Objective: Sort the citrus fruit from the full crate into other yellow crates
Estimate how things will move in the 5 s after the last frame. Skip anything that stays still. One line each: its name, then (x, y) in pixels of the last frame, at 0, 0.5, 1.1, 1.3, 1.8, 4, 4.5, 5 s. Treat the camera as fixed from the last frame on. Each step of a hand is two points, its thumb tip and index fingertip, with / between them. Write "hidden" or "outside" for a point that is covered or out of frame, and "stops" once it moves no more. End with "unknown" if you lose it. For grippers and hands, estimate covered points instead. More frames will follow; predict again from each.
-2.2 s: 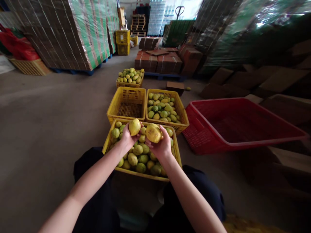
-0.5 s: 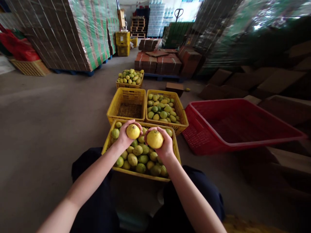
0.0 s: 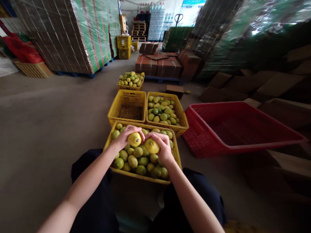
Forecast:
small yellow lemon: (135, 139) (131, 129) (129, 115) (129, 110) (123, 109) stops
round yellow lemon: (152, 146) (150, 133) (173, 136) (176, 139) (167, 142) hidden hidden hidden
left hand: (138, 128)/(143, 131) (129, 126)/(136, 126) unknown
right hand: (149, 134)/(151, 138) (153, 129)/(152, 128) (177, 131)/(175, 129) (180, 134)/(177, 132) (170, 137)/(168, 135) unknown

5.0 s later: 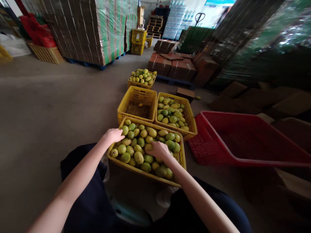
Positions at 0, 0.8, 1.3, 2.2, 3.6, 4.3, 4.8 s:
smooth yellow lemon: (150, 148) (188, 142) (179, 146) (166, 148) (157, 141) (155, 137) (147, 135)
greenish-yellow lemon: hidden (125, 129) (139, 122) (154, 144) (143, 139) (147, 145) (151, 143)
left hand: (124, 136)/(121, 134) (127, 132)/(124, 126) (139, 122)/(136, 120) (150, 129)/(155, 141) (140, 130)/(146, 127) (146, 130)/(154, 129) unknown
right hand: (146, 151)/(154, 147) (186, 138)/(179, 137) (176, 143)/(172, 142) (177, 142)/(165, 142) (160, 133)/(155, 137) (138, 151)/(147, 133) (141, 149)/(149, 135)

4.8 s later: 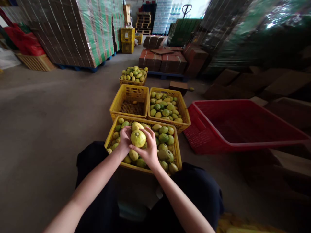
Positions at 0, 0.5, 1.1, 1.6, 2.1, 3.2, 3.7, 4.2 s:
smooth yellow lemon: (136, 130) (127, 130) (129, 132) (134, 131) (136, 131) (132, 132) (130, 135) (122, 131)
greenish-yellow lemon: (138, 138) (145, 133) (143, 136) (146, 135) (148, 136) hidden hidden (116, 152)
right hand: (129, 144)/(137, 130) (136, 138)/(145, 125) (137, 140)/(143, 127) (145, 128)/(145, 128) (152, 126)/(144, 134) unknown

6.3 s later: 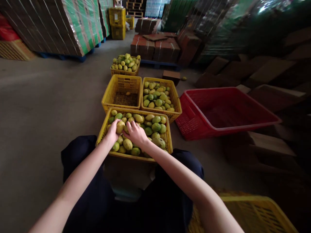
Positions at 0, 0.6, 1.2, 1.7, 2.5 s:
smooth yellow lemon: (120, 127) (120, 123) (121, 121) (123, 119) (122, 123)
greenish-yellow lemon: (127, 128) (130, 123) (138, 123) (137, 121) (140, 124)
left hand: (122, 118)/(119, 121) (118, 116)/(121, 115) (118, 116)/(122, 116) (119, 113)/(126, 115) (115, 111)/(121, 114)
right hand: (124, 131)/(126, 125) (124, 124)/(130, 119) (140, 117)/(133, 118) (136, 116)/(133, 117) (142, 109)/(136, 115)

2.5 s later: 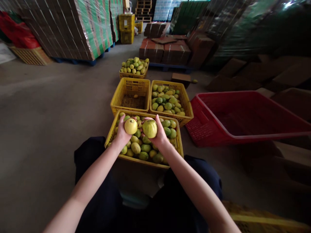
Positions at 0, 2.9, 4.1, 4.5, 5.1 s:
large bumpy green lemon: hidden hidden (166, 148) (158, 138) (130, 121)
left hand: (124, 114)/(131, 117) (126, 138)/(124, 138) unknown

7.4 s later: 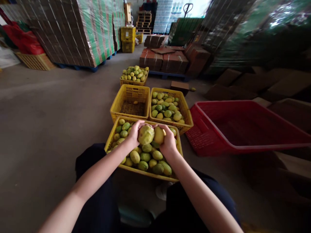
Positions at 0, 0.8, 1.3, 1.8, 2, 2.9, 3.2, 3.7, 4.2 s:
large bumpy green lemon: (146, 134) (131, 131) (127, 129) (127, 128) (128, 129) (133, 130) (132, 130) (137, 133) (138, 139)
oval yellow lemon: (158, 135) (154, 136) (152, 136) (154, 133) (154, 132) (154, 133) (154, 134) hidden hidden
left hand: (143, 121)/(151, 123) (127, 124)/(133, 122) (123, 125)/(129, 123) (124, 125)/(132, 125) (125, 126)/(133, 125) (132, 117)/(133, 119) (132, 117)/(132, 118) (135, 123)/(137, 123) unknown
right hand: (157, 123)/(151, 129) (151, 127)/(151, 128) (151, 130)/(148, 129) (153, 126)/(150, 126) (154, 127)/(151, 126) (150, 123)/(151, 125) (151, 123)/(151, 125) (139, 126)/(140, 125) (130, 139)/(132, 130)

